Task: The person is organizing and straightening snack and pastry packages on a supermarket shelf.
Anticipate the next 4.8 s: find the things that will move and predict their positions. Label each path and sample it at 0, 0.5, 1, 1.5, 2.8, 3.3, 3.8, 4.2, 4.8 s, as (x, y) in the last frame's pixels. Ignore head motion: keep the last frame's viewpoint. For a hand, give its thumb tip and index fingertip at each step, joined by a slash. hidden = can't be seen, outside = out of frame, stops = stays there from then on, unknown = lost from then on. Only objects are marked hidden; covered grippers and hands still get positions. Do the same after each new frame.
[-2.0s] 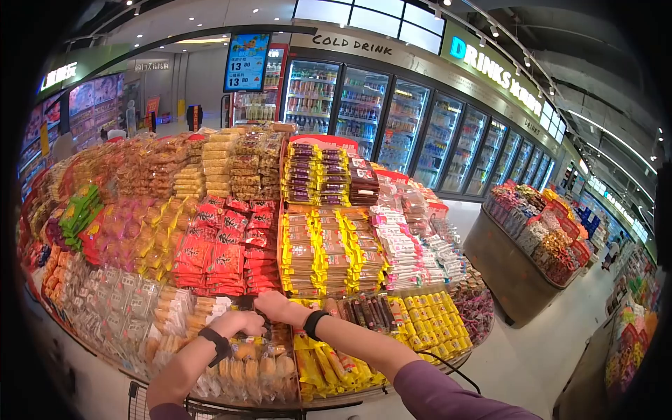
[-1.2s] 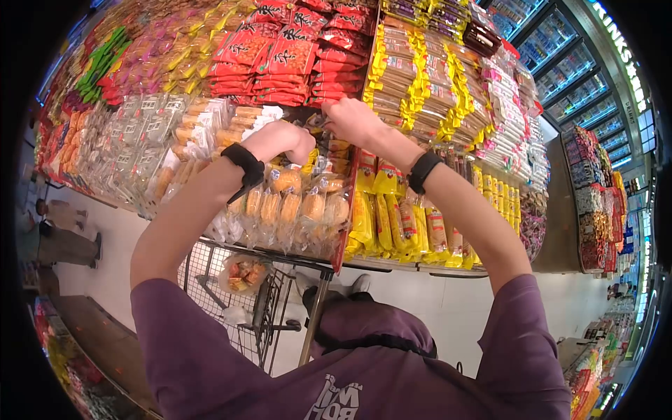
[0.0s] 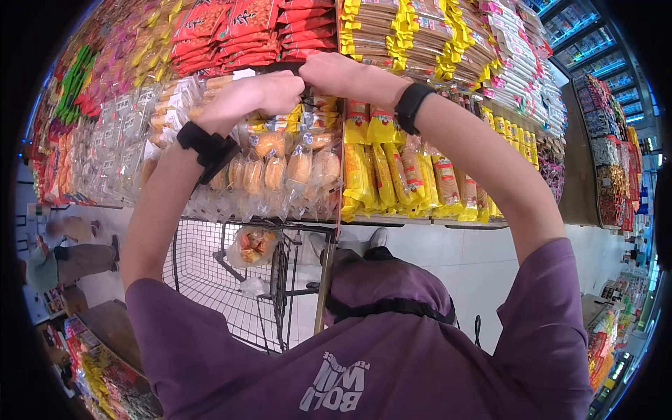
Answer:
wire shopping cart: (247, 278) (247, 278) (247, 278) (247, 278) (247, 278) (238, 291) (223, 280) (229, 273) (235, 270)
left hand: (291, 102)/(286, 100) (290, 119)/(286, 121) (294, 111)/(294, 113) (292, 115)/(295, 109) (316, 305)/(317, 300) (256, 266)/(260, 259) (251, 235)/(251, 233) (254, 230)/(254, 228) (246, 229)/(249, 226)
right hand: (311, 86)/(308, 83) (321, 100)/(322, 99) (325, 109)/(323, 103) (319, 111)/(314, 107) (379, 290)/(361, 286) (310, 291)/(312, 288) (304, 280)/(307, 281) stops

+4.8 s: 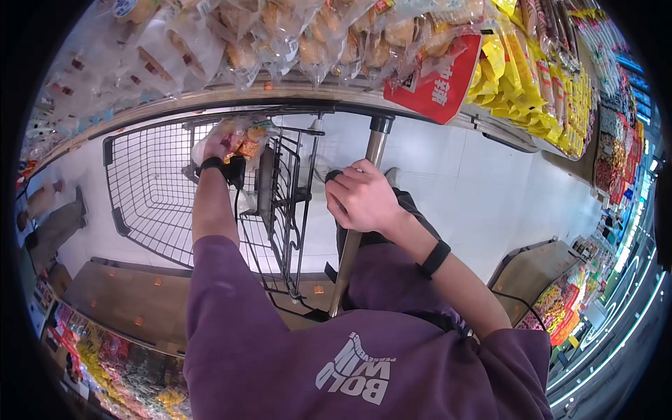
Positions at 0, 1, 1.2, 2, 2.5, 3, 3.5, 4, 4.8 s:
yellow-edged clear packet with round pastry: hidden (249, 177) (317, 225) (606, 174) (626, 168) (629, 187) (629, 171) (633, 162) (631, 151)
wire shopping cart: (215, 189) (206, 202) (192, 186) stops
left hand: (222, 128)/(225, 125) (231, 183)/(232, 191) (281, 235)/(279, 242) (606, 178)/(604, 161) (623, 178)/(622, 151) (618, 184)/(637, 182) (623, 186)/(627, 161) (628, 171)/(626, 148) (629, 169)/(632, 127)
right hand: (334, 196)/(340, 195) (333, 199)/(338, 195) (360, 192)/(350, 181) (610, 185)/(603, 162) (626, 186)/(628, 163) (624, 195)/(636, 189) (630, 185)/(631, 161) (636, 181)/(636, 162) (634, 165)/(634, 145)

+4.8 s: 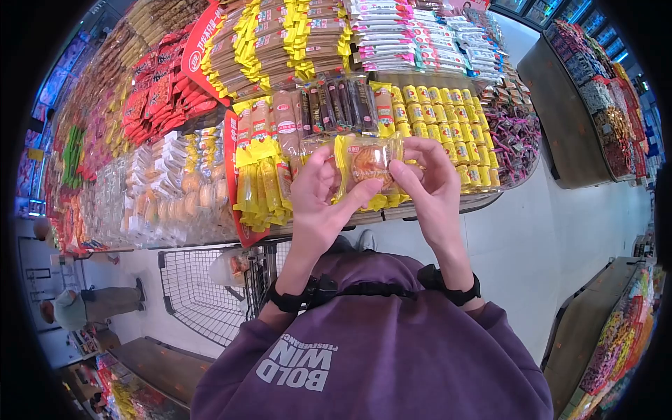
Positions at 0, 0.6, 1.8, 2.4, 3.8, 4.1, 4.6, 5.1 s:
yellow-edged clear packet with round pastry: (369, 163) (349, 165) (272, 153) (260, 83) (247, 112) (245, 115) (247, 123) (245, 130)
left hand: (375, 185)/(349, 142) (351, 173)/(333, 147) (273, 171)/(249, 127) (259, 168)/(211, 120) (254, 141)/(223, 102) (250, 141)/(227, 108) (251, 141)/(248, 119) (247, 144)/(243, 119)
right hand: (393, 168)/(400, 142) (353, 200)/(363, 139) (286, 186)/(284, 142) (252, 105)/(269, 66) (259, 119)/(287, 75) (254, 122)/(281, 79) (249, 120)/(272, 85) (248, 137)/(266, 95)

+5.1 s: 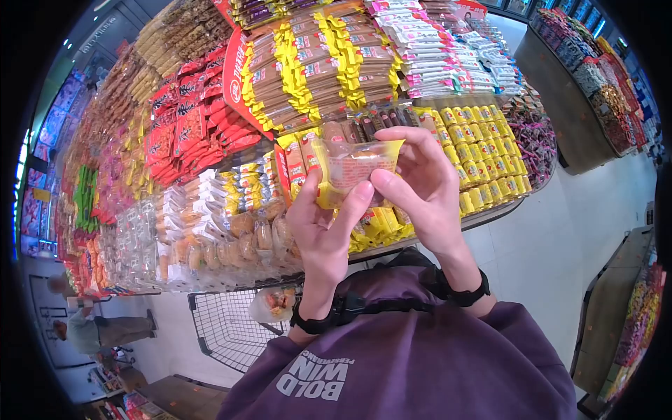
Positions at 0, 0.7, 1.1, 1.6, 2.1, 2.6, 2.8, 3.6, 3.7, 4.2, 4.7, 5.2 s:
yellow-edged clear packet with round pastry: (357, 170) (364, 193) (368, 182) (363, 180) (365, 179) (367, 187) (363, 185) (362, 177) (361, 179) (350, 183) (348, 183) (363, 182)
left hand: (361, 186)/(343, 157) (353, 207)/(339, 163) (378, 210)/(353, 179) (362, 199)/(344, 159) (361, 205)/(342, 162) (358, 212)/(357, 184) (356, 210)/(354, 188) (359, 191)/(344, 165) (361, 191)/(345, 165) (349, 190)/(330, 161) (348, 191)/(333, 168) (359, 204)/(336, 164)
right hand: (372, 180)/(379, 134) (372, 207)/(380, 147) (379, 193)/(391, 140) (376, 188)/(386, 137) (368, 203)/(387, 131) (384, 208)/(380, 195) (383, 216)/(380, 188) (372, 188)/(389, 137) (375, 188)/(389, 139) (439, 298)/(438, 296) outside (407, 215)/(424, 168)

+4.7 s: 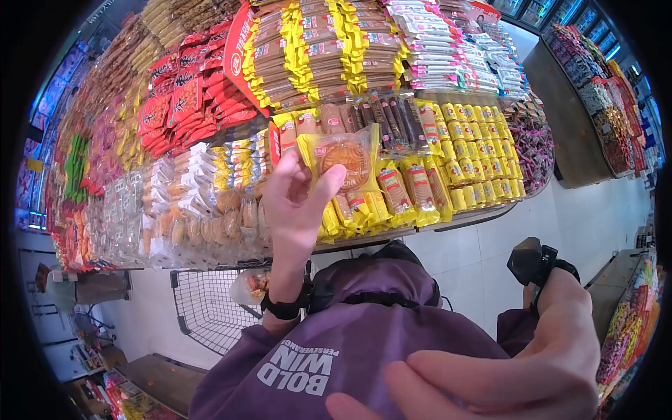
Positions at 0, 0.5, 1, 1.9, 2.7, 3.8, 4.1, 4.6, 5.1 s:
yellow-edged clear packet with round pastry: (341, 163) (357, 162) (356, 180) (366, 168) (404, 208) (376, 311) (327, 300) (251, 310) (187, 274)
wire shopping cart: (217, 307) (217, 307) (217, 307) (217, 307) (217, 307) (217, 307) (217, 307) (219, 319) (205, 314)
left hand: (341, 171)/(327, 146) (351, 185)/(331, 141) (330, 196)/(355, 171) (368, 189)/(330, 130) (410, 230)/(378, 186) (370, 325)/(339, 283) (302, 317)/(290, 306) (284, 325)/(272, 321) (263, 325)/(255, 318)
right hand: outside (403, 198)/(427, 145) (388, 192)/(379, 166) (377, 187)/(399, 132) (407, 239)/(425, 191) (377, 330)/(401, 298) (332, 320)/(340, 275) (259, 331)/(251, 287) (197, 291)/(183, 257)

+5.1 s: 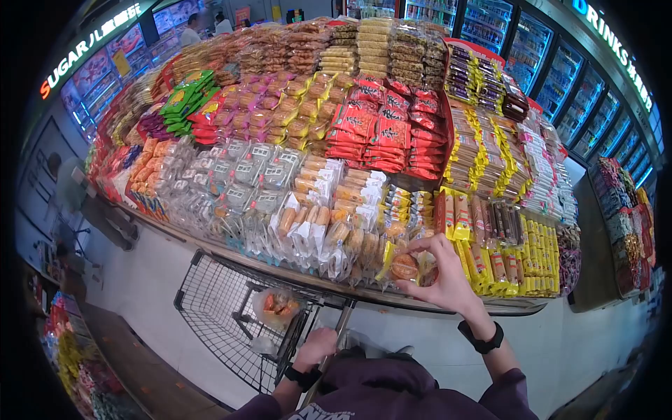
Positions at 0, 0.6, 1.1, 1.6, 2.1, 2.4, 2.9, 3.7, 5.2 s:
yellow-edged clear packet with round pastry: (403, 266) (356, 146) (305, 109) (323, 100) (326, 103) (325, 101) (313, 81) (317, 114) (296, 77)
left hand: (337, 351)/(329, 343) (331, 348)/(321, 342) (283, 136)/(283, 118) (292, 126)/(301, 109) (298, 128)/(307, 113) (299, 129)/(308, 113) (299, 129)/(307, 113) (303, 126)/(306, 112) (314, 135)/(319, 113)
right hand: (402, 283)/(412, 250) (354, 161)/(358, 133) (296, 123)/(304, 104) (321, 109)/(322, 97) (329, 114)/(328, 99) (323, 107)/(326, 95) (313, 88)/(320, 70) (316, 126)/(320, 116) (295, 82)/(304, 67)

